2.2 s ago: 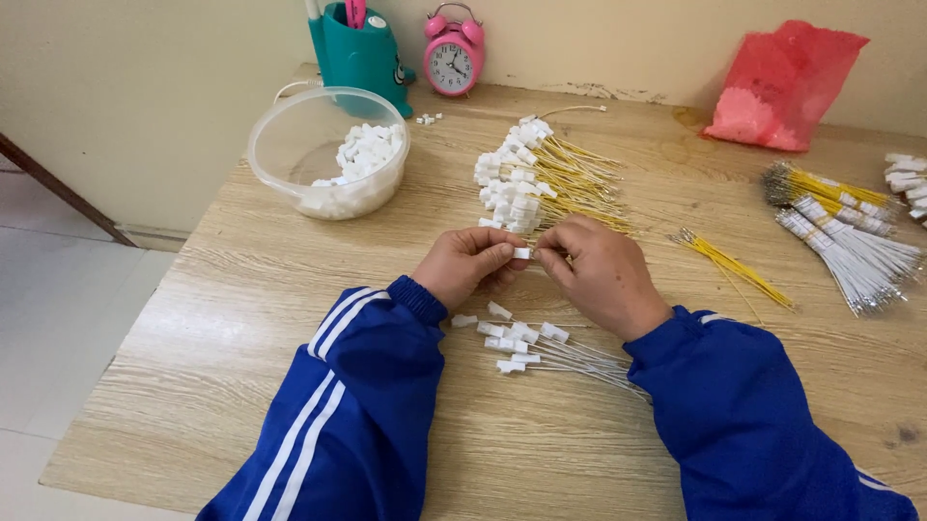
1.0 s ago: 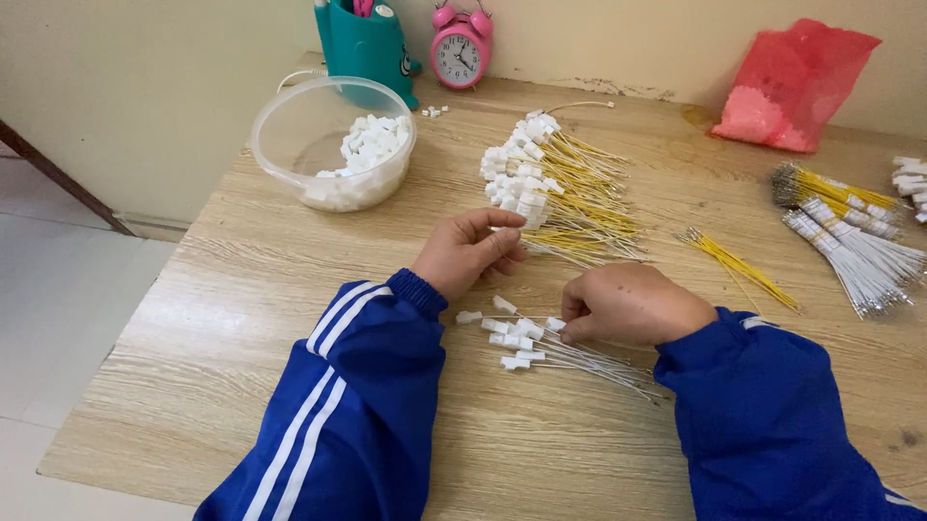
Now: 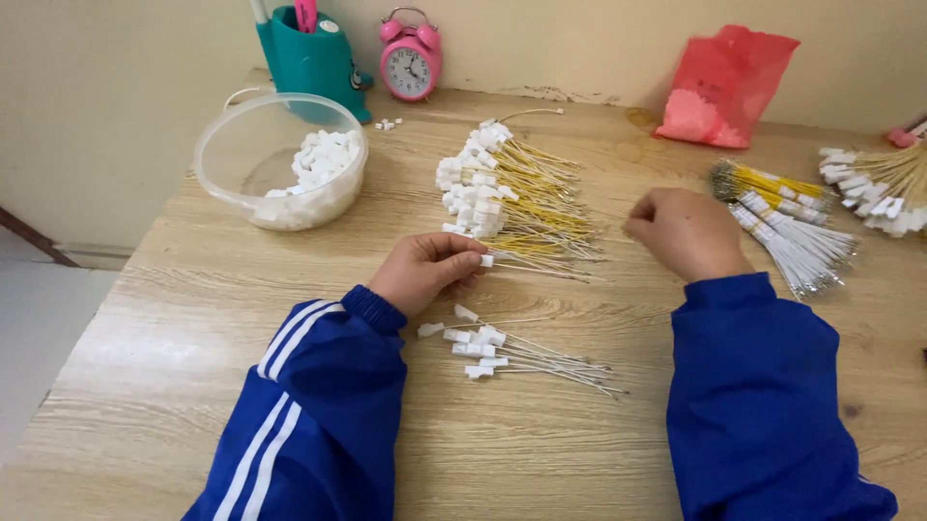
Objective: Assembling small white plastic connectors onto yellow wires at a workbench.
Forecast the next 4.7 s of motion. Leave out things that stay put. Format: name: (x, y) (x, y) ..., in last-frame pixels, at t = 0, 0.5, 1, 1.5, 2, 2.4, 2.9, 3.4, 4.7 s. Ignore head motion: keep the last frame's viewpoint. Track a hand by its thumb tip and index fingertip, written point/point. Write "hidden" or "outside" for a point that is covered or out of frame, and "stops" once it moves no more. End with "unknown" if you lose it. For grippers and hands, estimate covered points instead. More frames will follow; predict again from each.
yellow wire: hidden hidden hidden (613, 236) (544, 241) (524, 248) (526, 252) (527, 252) (522, 264)
right hand: (627, 223)/(637, 220) (656, 243)/(664, 248) (666, 227)/(673, 231) (596, 225)/(588, 220) (538, 249)/(533, 240) (524, 254)/(521, 249) (524, 249)/(524, 248) (524, 247)/(525, 247) (504, 257)/(505, 260)

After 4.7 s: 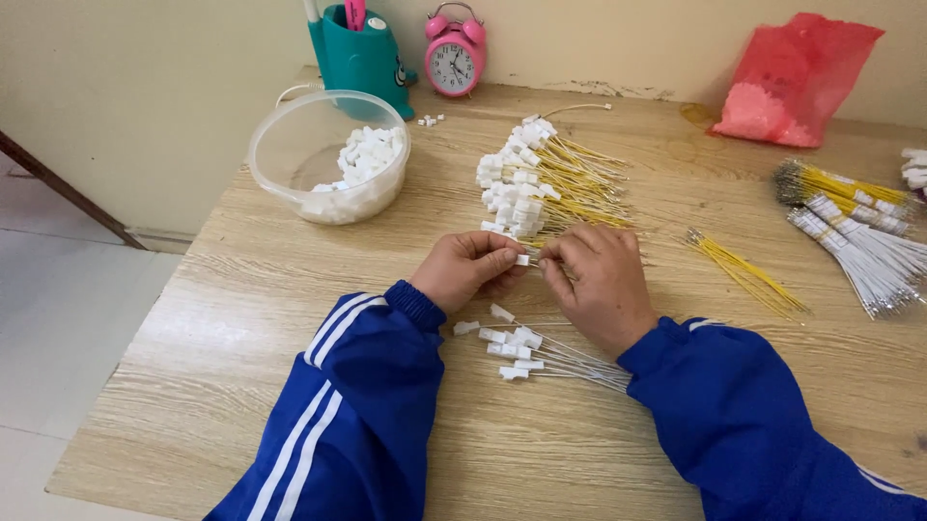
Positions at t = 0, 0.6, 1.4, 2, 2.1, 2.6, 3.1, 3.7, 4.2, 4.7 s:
white connector with white wire: (501, 311) (501, 311) (500, 314) (527, 264) (534, 265) (521, 249) stops
yellow wire: hidden hidden hidden hidden hidden hidden hidden hidden (593, 245) (569, 250)
left hand: (516, 253)/(520, 252) (512, 250)/(514, 246) (510, 240)/(513, 228) (519, 249)/(525, 245) (528, 260)/(531, 247) (512, 254)/(515, 243) (512, 256)/(517, 248) (513, 257)/(519, 249) (514, 255)/(517, 244) (510, 250)/(514, 243)
right hand: (544, 257)/(545, 260) (545, 252)/(545, 252) (512, 313)/(519, 310) (543, 263)/(536, 265) (544, 257)/(534, 262) (653, 199)/(657, 194) (703, 250)/(712, 249) (706, 223)/(717, 236) (591, 250)/(580, 240) (563, 252)/(567, 249)

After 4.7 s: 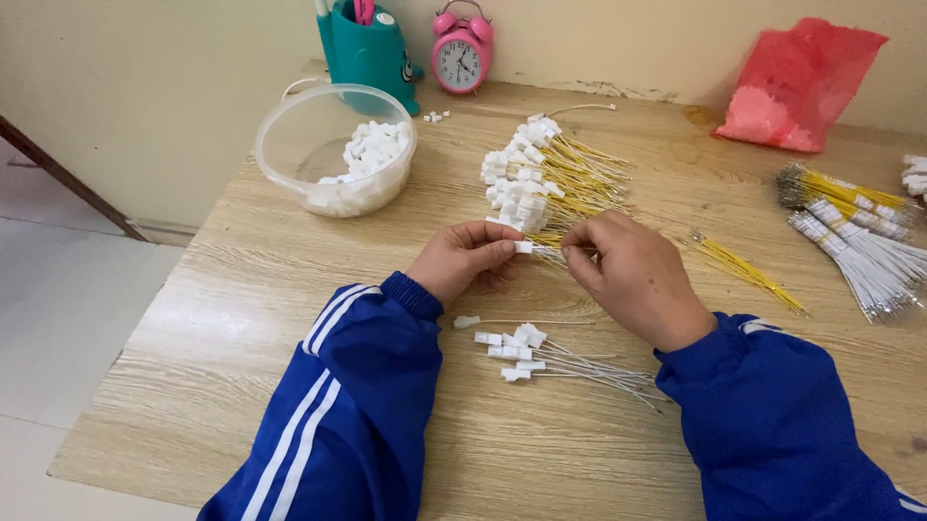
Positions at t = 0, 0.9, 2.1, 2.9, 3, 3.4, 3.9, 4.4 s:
right hand: (566, 249)/(571, 246) (564, 247)/(568, 248) (563, 248)/(566, 253) (553, 251)/(554, 254) (552, 249)/(554, 255) (546, 251)/(550, 254) (544, 254)/(543, 255) (539, 305)/(546, 300)

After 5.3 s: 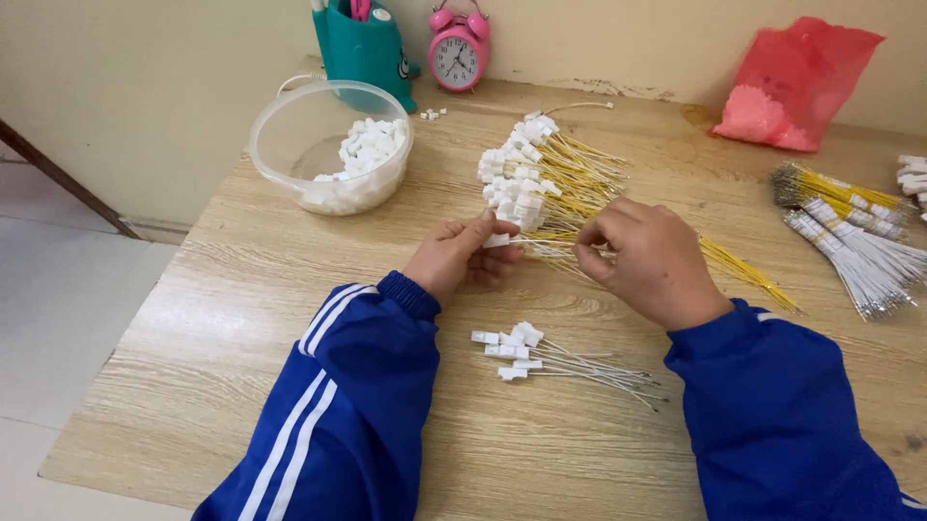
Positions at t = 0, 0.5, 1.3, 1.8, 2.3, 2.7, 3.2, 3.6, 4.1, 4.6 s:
white connector with white wire: (497, 240) (513, 297) (524, 245) (521, 244) (515, 241) stops
yellow wire: hidden hidden hidden (694, 194) (570, 234) (570, 235) (570, 234) (568, 236) (565, 239) (562, 242)
left hand: (491, 211)/(517, 229) (502, 239)/(514, 229) (516, 249)/(529, 235) (511, 245)/(521, 236) (508, 240)/(518, 229) stops
right hand: (581, 246)/(590, 244) (683, 227)/(685, 217) (680, 245)/(688, 242) (692, 187)/(695, 198) (561, 237)/(561, 232) (560, 234)/(564, 235) (562, 233)/(571, 232) (562, 236)/(567, 235) (562, 233)/(564, 236) (555, 235)/(554, 240)

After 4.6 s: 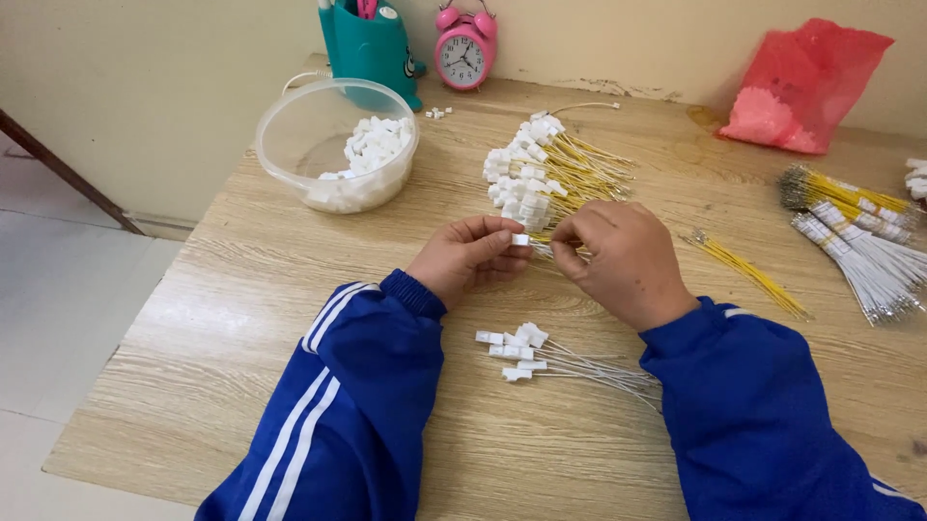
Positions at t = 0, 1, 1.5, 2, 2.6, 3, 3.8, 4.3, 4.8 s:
white connector with white wire: (533, 334) (533, 334) (533, 334) (533, 334) (536, 326) (547, 276) (519, 251) stops
left hand: (510, 235)/(521, 228) (512, 240)/(521, 233) (515, 240)/(523, 234) (510, 236)/(517, 228) (521, 241)/(525, 226) (531, 250)/(537, 255) (513, 247)/(518, 240) stops
right hand: (561, 237)/(559, 241) (547, 241)/(550, 243) (545, 238)/(552, 243) (554, 253)/(559, 235) (559, 342)/(569, 345) (565, 297)/(581, 296) (699, 240)/(703, 235) (714, 242)/(716, 247) (655, 203)/(650, 200)

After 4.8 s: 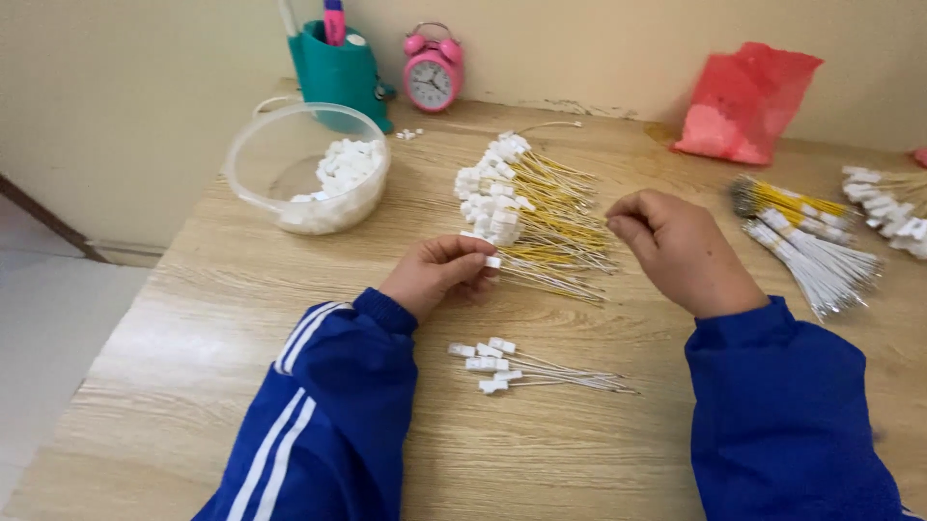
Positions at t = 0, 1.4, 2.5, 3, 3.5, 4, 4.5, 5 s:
yellow wire: (613, 219) (542, 256) (546, 254) (544, 258) (542, 262) (537, 263) (536, 255) hidden
right hand: (615, 215)/(610, 213) (533, 253)/(539, 257) (538, 251)/(546, 253) (533, 256)/(541, 257) (524, 262)/(530, 261) (520, 257)/(527, 261) (519, 254)/(526, 247) (527, 353)/(544, 351)

